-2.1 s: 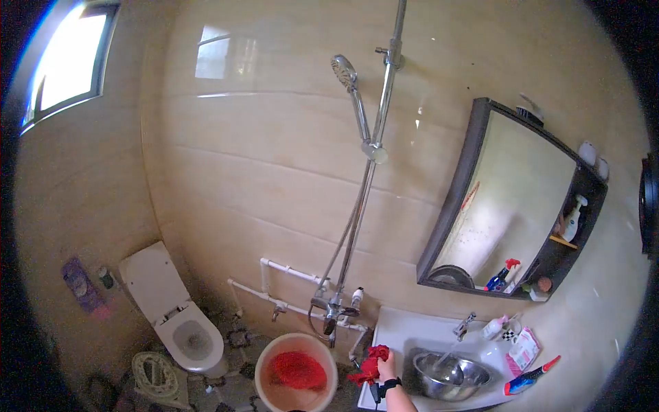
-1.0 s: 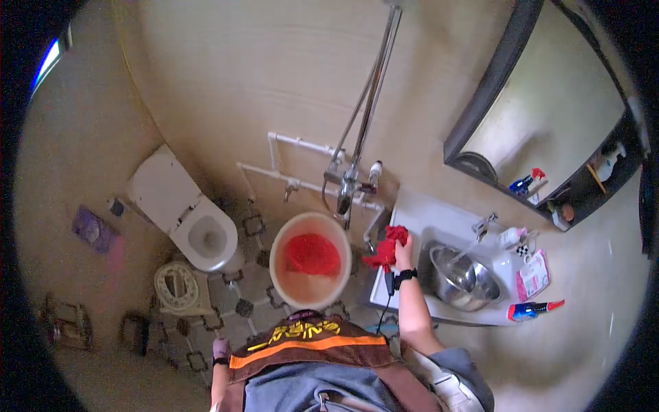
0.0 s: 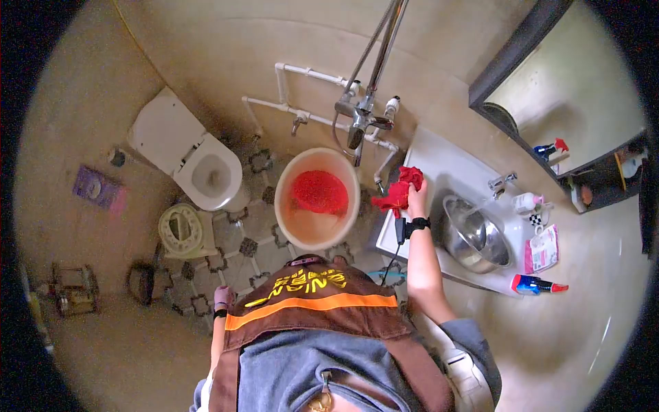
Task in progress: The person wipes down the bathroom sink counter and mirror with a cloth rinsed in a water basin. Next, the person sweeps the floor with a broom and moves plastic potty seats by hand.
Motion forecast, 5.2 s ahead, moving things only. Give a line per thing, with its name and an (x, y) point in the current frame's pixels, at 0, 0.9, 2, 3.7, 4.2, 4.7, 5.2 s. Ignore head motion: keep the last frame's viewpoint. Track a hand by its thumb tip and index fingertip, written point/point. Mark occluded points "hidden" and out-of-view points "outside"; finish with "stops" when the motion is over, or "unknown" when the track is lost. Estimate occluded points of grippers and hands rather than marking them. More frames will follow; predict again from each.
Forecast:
stainless steel basin: (476, 235) (476, 235) (472, 236) (415, 262) (274, 93) (312, 169) (474, 256)
red cloth: (398, 191) (400, 191) (419, 195) stops
left hand: (230, 287)/(229, 285) (229, 292)/(228, 291) (227, 290)/(225, 282) (349, 257)/(351, 254) (209, 123)/(207, 126) (238, 175)/(245, 172) (307, 218)/(320, 211)
right hand: (410, 182)/(416, 174) (411, 183)/(417, 175) (499, 259)/(496, 261) (441, 309)/(437, 307) (260, 56)/(268, 72) (303, 146)/(311, 175) (512, 305)/(502, 301)

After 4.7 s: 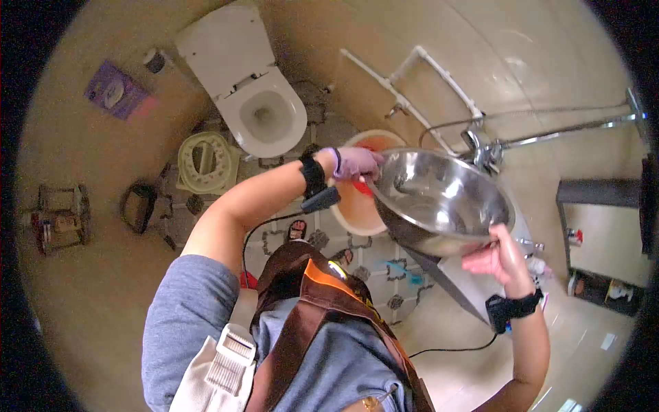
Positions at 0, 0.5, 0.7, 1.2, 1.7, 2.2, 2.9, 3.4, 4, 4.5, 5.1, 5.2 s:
stainless steel basin: (441, 202) (502, 307) (507, 297) (506, 277) stops
red long-handled broom: hidden hidden (360, 406) (360, 406) (360, 406) (360, 406) (362, 411) (409, 402) (388, 298) (432, 209) (398, 87) (388, 83)
left hand: (372, 178)/(379, 176) (437, 260)/(438, 248) (421, 245)/(417, 237) (386, 236)/(383, 231) (407, 235)/(406, 230) (404, 291)/(401, 284) (312, 307)/(312, 305) (295, 306)/(300, 301) (356, 292)/(374, 269) (410, 174)/(413, 169) (361, 53)/(370, 48) (349, 50)/(359, 49)
right hand: (493, 225)/(472, 237) (515, 353)/(509, 348) (517, 327)/(511, 323) (489, 322)/(485, 317) (310, 369)/(310, 365) (316, 389)/(314, 388) outside outside (410, 370)/(405, 374) (525, 301)/(531, 269) (459, 39)/(461, 43) (437, 31)/(438, 32)

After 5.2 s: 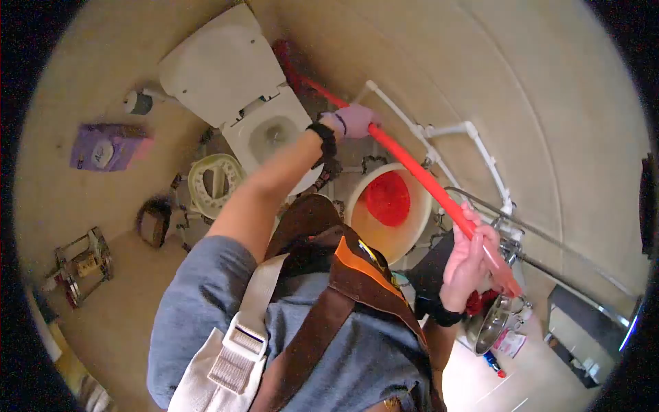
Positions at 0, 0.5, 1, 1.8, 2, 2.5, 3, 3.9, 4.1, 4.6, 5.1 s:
red long-handled broom: (412, 167) (410, 135) (398, 131) (383, 165) (381, 198) (398, 193) (369, 278) (197, 317) (173, 301) (199, 292) (194, 284)
pale green plastic potty seat: (215, 184) (215, 184) (215, 184) (215, 184) (215, 184) (215, 184) (215, 184) (215, 184) (215, 184) (146, 313) (150, 332)
white and grey plastic step stool: (234, 204) (234, 204) (234, 204) (234, 204) (234, 204) (234, 204) (234, 204) (234, 204) (234, 204) (210, 215) (241, 228)
left hand: (371, 131)/(383, 128) (366, 98)/(373, 94) (359, 90)/(365, 85) (370, 123)/(376, 117) (367, 162)/(373, 157) (382, 165)/(386, 163) (347, 263)/(352, 261) (170, 305)/(169, 300) (155, 284)/(154, 280) (186, 276)/(186, 268) (161, 262)/(160, 256)
right hand: (478, 234)/(479, 228) (441, 108)/(443, 108) (434, 62)/(445, 60) (401, 143)/(413, 144) (396, 187)/(410, 180) (401, 232)/(411, 240) (353, 375)/(360, 378) outside (144, 399)/(147, 398) (143, 390)/(146, 391) outside

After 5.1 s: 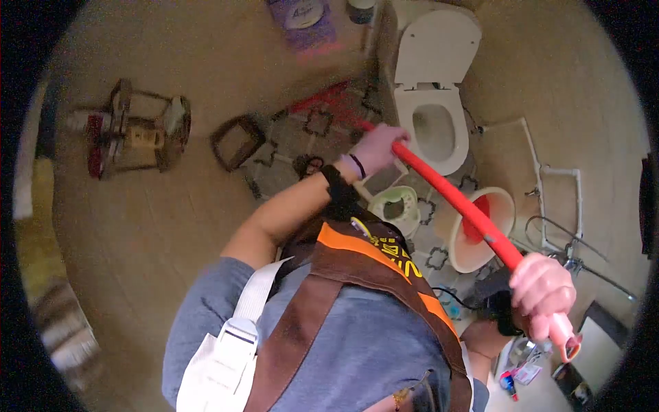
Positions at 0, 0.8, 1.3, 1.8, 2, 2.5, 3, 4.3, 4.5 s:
red long-handled broom: (438, 183) (362, 99) (376, 101) (371, 96) (355, 124) (324, 114) (339, 101) (349, 113) (335, 116)
pale green plastic potty seat: (395, 209) (395, 223) stops
white and grey plastic step stool: (379, 180) (375, 165) stops
left hand: (400, 143)/(403, 138) (356, 104)/(365, 101) (368, 100)/(374, 101) (371, 102)/(376, 102) (344, 142)/(349, 141) (316, 127)/(322, 128) (332, 116)/(339, 114) (351, 119)/(358, 114) (340, 123)/(346, 116)
right hand: (534, 327)/(534, 315) (385, 99)/(385, 94) (388, 98)/(399, 103) (362, 88)/(374, 96) (387, 101)/(401, 121) (342, 104)/(355, 115) (385, 118)/(387, 123) (333, 129)/(352, 136) (311, 116)/(320, 116)

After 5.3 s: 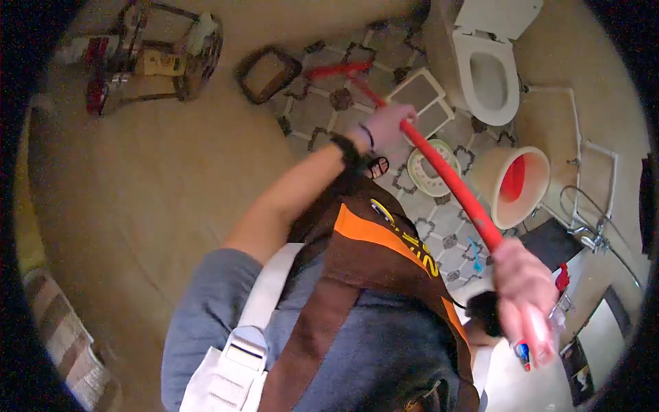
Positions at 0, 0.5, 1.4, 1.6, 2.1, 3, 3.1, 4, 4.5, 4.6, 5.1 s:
red long-handled broom: (438, 165) (379, 207) (377, 206) (345, 183) (351, 175) (379, 187) (381, 199) (473, 150) (450, 114) (471, 107) (432, 130)
left hand: (407, 133)/(412, 121) (372, 188)/(378, 183) (353, 178)/(361, 170) (322, 162)/(326, 157) (326, 155)/(330, 149) (354, 176)/(355, 175) (350, 178)/(350, 177) (447, 134)/(445, 128) (430, 107)/(431, 108) (455, 100)/(453, 96) (406, 115)/(408, 112)
right hand: (497, 305)/(510, 303) (424, 343)/(438, 339) (587, 360)/(584, 340) (464, 289)/(423, 255) (400, 261)/(399, 227) (462, 235)/(471, 226) (437, 260)/(448, 251) (523, 282)/(532, 262) (505, 240)/(511, 220) (513, 242)/(521, 224) (475, 246)/(482, 230)

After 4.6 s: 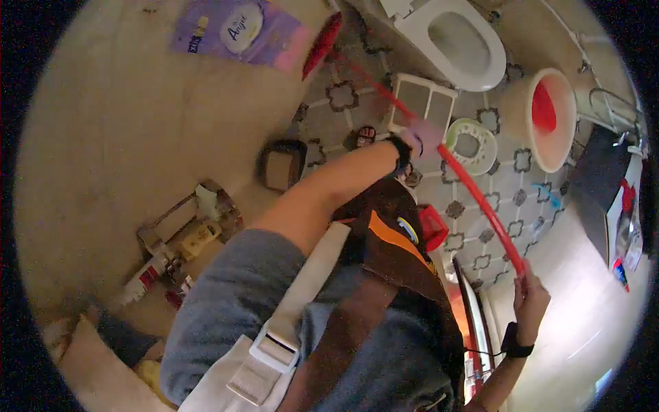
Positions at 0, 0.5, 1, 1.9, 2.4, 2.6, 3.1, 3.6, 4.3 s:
red long-handled broom: (448, 157) (427, 197) (411, 182) (420, 158) (411, 184) (396, 170) (402, 175) (429, 101) (407, 109)
left hand: (434, 143)/(431, 138) (404, 177)/(404, 172) (384, 168)/(388, 161) (398, 144)/(402, 137) (393, 175)/(391, 173) (442, 217)/(440, 214) (383, 161)/(385, 155) (403, 80)/(402, 75) (387, 90)/(390, 86)
right hand: (521, 279)/(527, 260) (491, 288)/(495, 272) (489, 261)/(490, 242) (498, 272)/(500, 240) (510, 280)/(514, 259) (582, 329)/(590, 311) (479, 251)/(485, 240) (501, 197)/(506, 175) (464, 219)/(472, 217)

